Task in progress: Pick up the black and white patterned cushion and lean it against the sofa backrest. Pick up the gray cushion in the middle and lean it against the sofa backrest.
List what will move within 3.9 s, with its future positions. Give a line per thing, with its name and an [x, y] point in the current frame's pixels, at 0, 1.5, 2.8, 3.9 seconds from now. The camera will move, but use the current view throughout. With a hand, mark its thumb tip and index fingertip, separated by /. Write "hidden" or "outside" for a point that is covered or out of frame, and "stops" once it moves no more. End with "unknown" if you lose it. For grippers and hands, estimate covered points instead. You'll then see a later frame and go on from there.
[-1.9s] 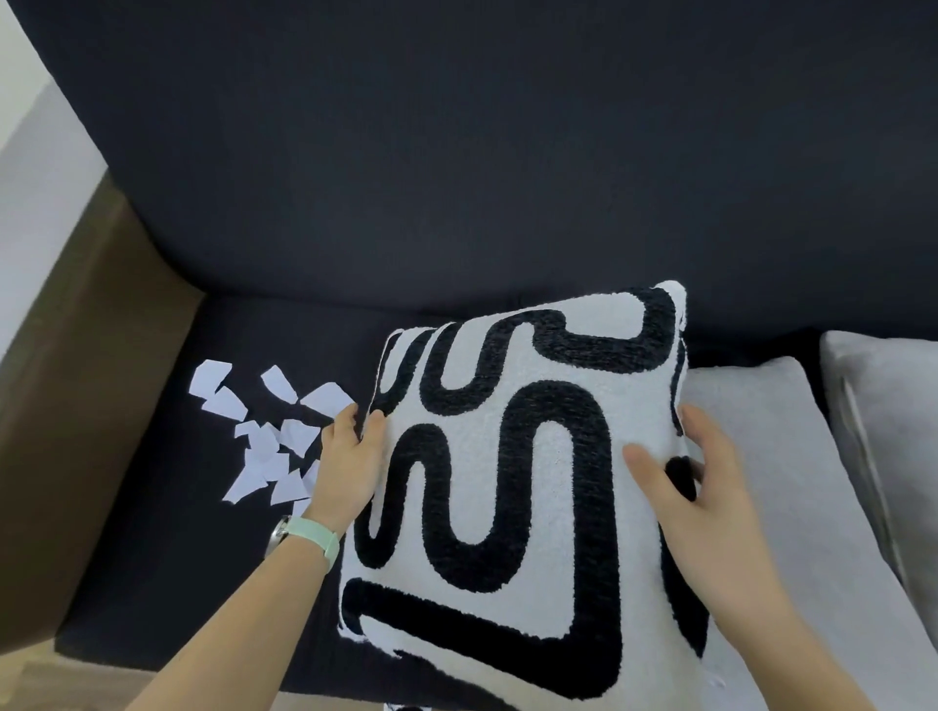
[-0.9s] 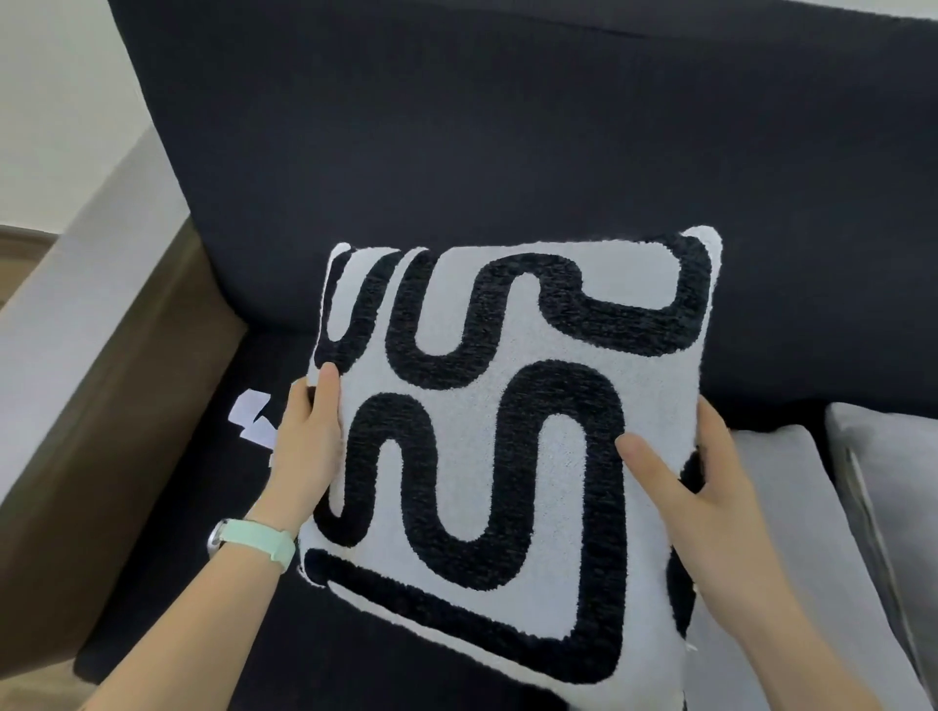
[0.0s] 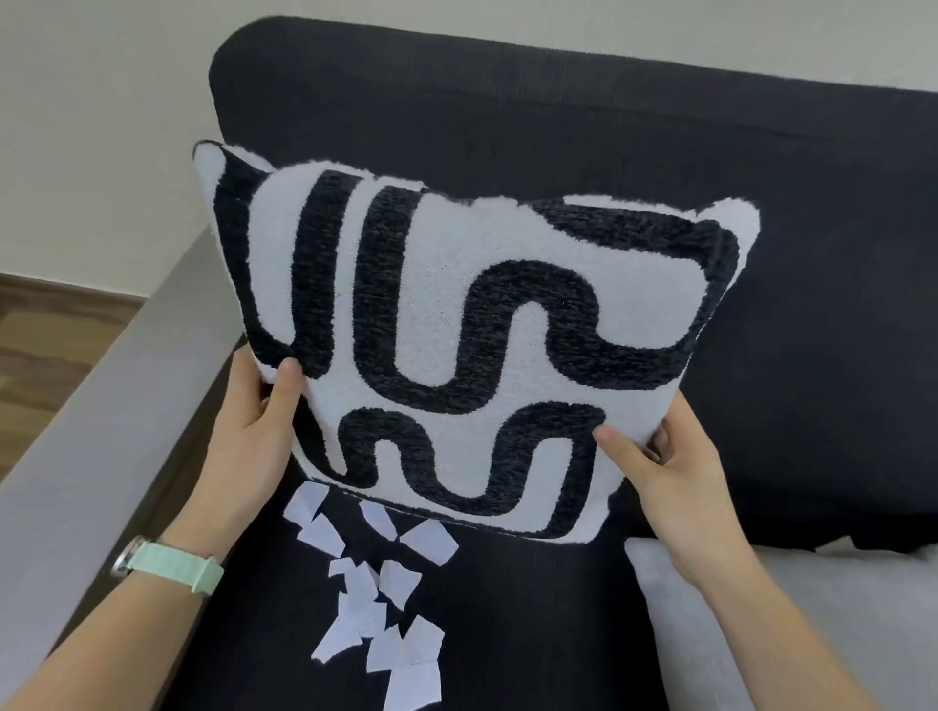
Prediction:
black and white patterned cushion: [462, 359] [438, 380] stops
gray cushion: [821, 645] [821, 645] [821, 645] [803, 692]
pile of white paper scraps: [374, 594] [390, 600] [450, 661] outside
left hand: [295, 358]/[300, 378] [372, 520]/[321, 491] [434, 576]/[397, 529] [750, 601]/[647, 559]
right hand: [602, 432]/[616, 370] [466, 560]/[459, 563] [520, 616]/[512, 560] outside

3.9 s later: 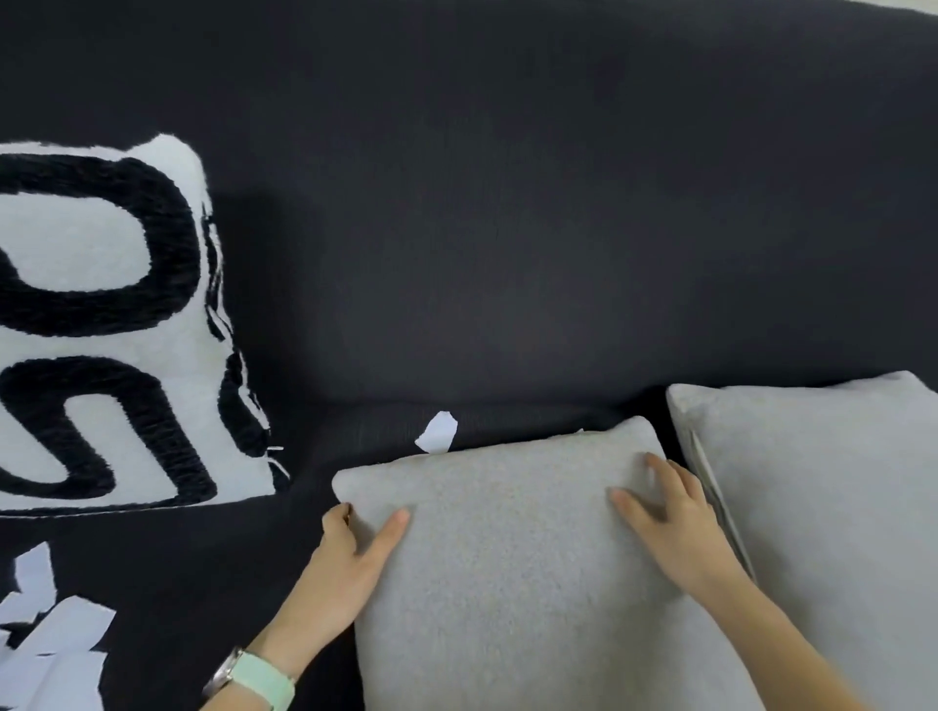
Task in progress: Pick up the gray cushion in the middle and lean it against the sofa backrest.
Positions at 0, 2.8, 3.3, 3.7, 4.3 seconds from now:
gray cushion: [528, 586] [434, 236] [446, 342] [442, 338] [436, 352]
pair of white paper scraps: [437, 432] [405, 472] [417, 579] [433, 570] [433, 570]
left hand: [407, 507]/[346, 492] [248, 179]/[219, 150] [295, 282]/[255, 242] [324, 262]/[285, 228] [330, 261]/[255, 227]
right hand: [611, 496]/[641, 457] [406, 481]/[406, 460] [427, 626]/[411, 594] [616, 457]/[664, 410] [592, 415]/[643, 359]

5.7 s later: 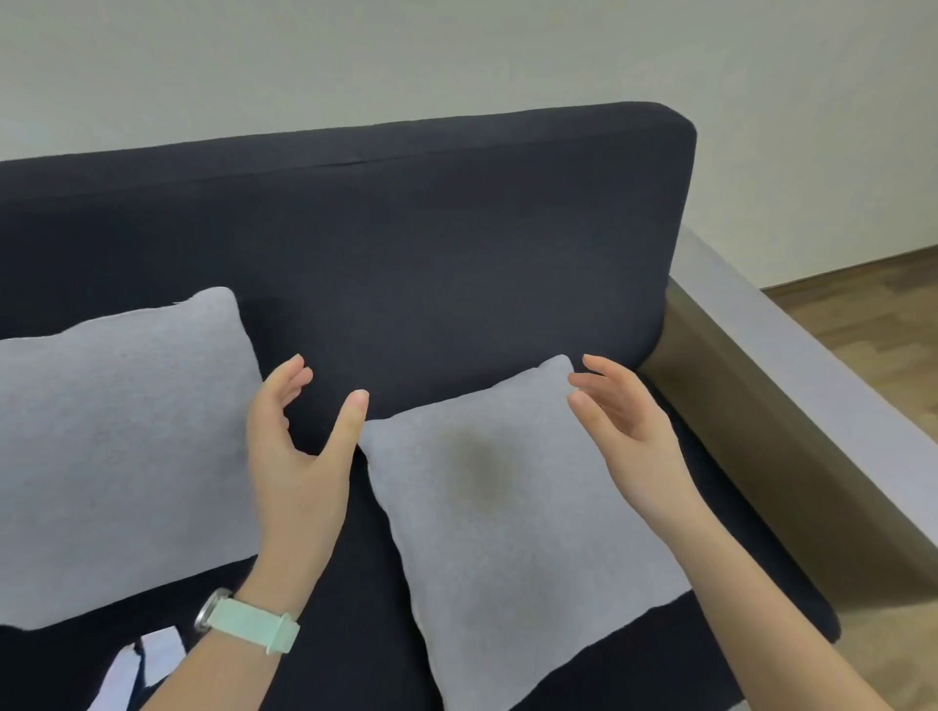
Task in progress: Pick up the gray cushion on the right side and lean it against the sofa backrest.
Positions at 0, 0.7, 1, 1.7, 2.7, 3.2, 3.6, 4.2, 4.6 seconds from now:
gray cushion: [520, 528] [520, 528] [520, 528] [520, 528] [518, 527] [511, 486] [501, 386] [478, 338] [469, 340]
left hand: [358, 396]/[304, 355] [469, 413]/[423, 373] [463, 426]/[415, 388] [444, 462]/[402, 434] [438, 485]/[411, 482] [452, 446]/[418, 423] [437, 391]/[395, 352] [420, 381]/[379, 337] [414, 376]/[379, 334]
right hand: [572, 394]/[578, 356] [682, 399]/[682, 369] [666, 412]/[665, 384] [632, 454]/[636, 430] [592, 470]/[606, 459] [615, 468]/[613, 465] [610, 407]/[608, 394] [575, 395]/[572, 373] [568, 387]/[559, 366]

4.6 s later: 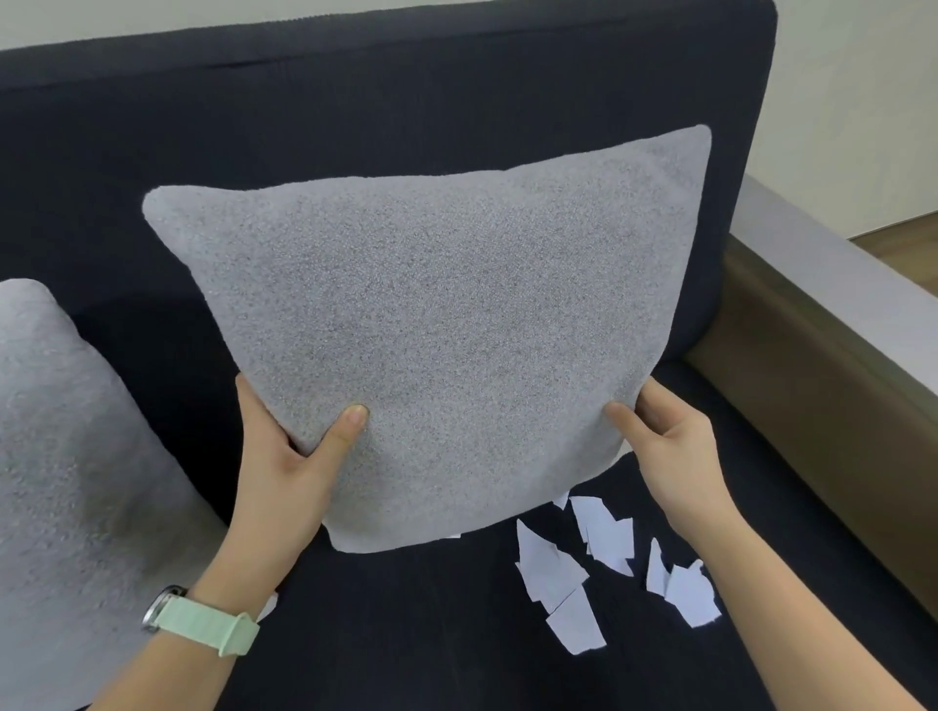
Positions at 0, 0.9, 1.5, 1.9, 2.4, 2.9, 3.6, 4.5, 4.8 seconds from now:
gray cushion: [462, 337] [421, 269] [426, 277] [431, 279] [431, 282] [438, 283] [437, 281] [436, 293] [452, 324]
bunch of white paper scraps: [601, 569] [601, 569] [601, 569] [601, 569] [576, 518] [546, 533] [542, 544] [557, 582] [554, 583]
left hand: [366, 409]/[292, 345] [275, 318]/[245, 291] [320, 307]/[271, 269] [302, 303]/[271, 281] [298, 300]/[265, 273] [304, 298]/[272, 273] [306, 297]/[271, 270] [318, 308]/[282, 283] [340, 332]/[304, 304]
right hand: [615, 404]/[603, 376] [596, 363]/[601, 304] [589, 358]/[596, 293] [630, 423]/[614, 388] [588, 447]/[591, 441] [514, 463]/[520, 453] [410, 651]/[414, 589] [495, 545]/[473, 505] [560, 501]/[544, 481]

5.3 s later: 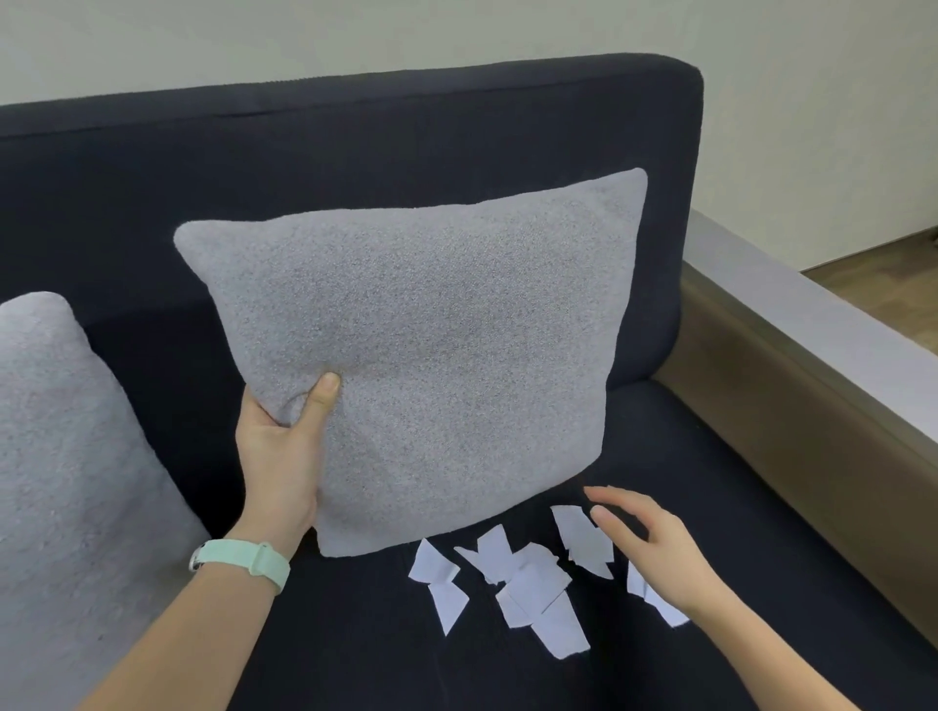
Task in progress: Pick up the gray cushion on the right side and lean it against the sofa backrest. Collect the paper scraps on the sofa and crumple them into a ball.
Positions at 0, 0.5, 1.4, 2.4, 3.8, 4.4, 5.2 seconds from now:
bunch of white paper scraps: [539, 575] [539, 575] [514, 587] [488, 614] outside outside outside
left hand: [335, 381]/[305, 356] [330, 430]/[273, 396] [443, 609]/[405, 552] [527, 691]/[455, 552] outside/[304, 640] outside/[338, 689] outside/[382, 696]
right hand: [597, 513]/[584, 490] [647, 570]/[649, 524] [542, 580]/[556, 511] [516, 606]/[530, 546] outside/[283, 669] outside outside/[382, 708]

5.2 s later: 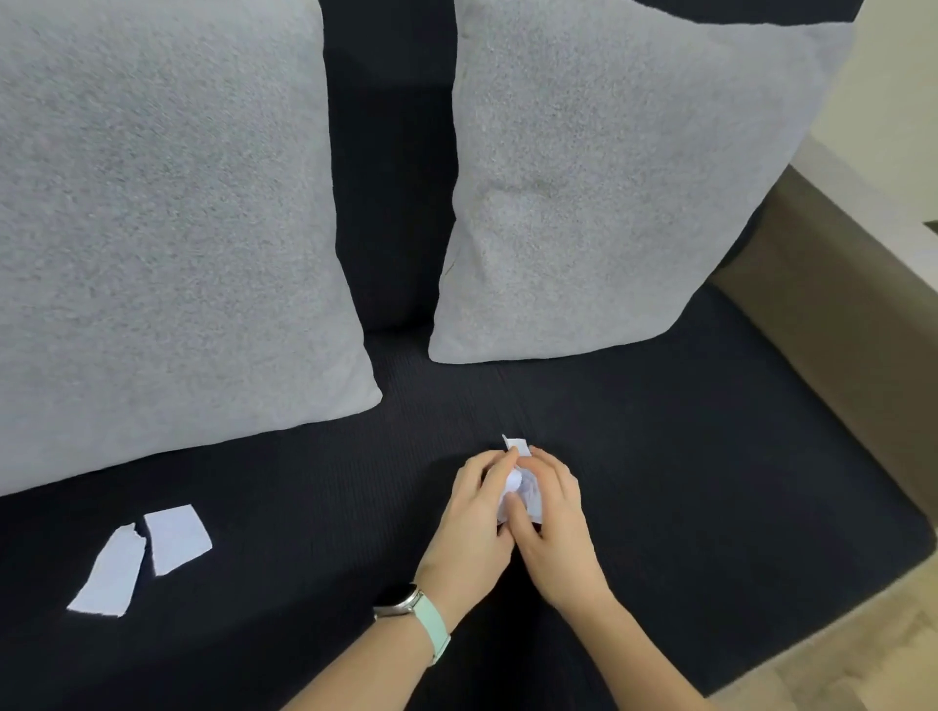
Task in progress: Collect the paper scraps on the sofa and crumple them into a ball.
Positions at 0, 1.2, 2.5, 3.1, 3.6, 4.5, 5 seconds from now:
bunch of white paper scraps: [520, 488] [533, 490] [306, 485] [133, 539] [135, 564] [97, 572] outside
pair of white paper scraps: [144, 557] [144, 557] [144, 557] [144, 557] [158, 526] [132, 557] outside
left hand: [507, 513]/[517, 445] [508, 523]/[529, 457] [306, 520]/[301, 439] [113, 570]/[121, 498] [120, 610]/[119, 524] [72, 555]/[102, 559] outside
right hand: [513, 495]/[512, 457] [509, 489]/[522, 455] [282, 492]/[295, 443] [100, 554]/[126, 493] [115, 590]/[124, 523] [79, 581]/[76, 555] outside

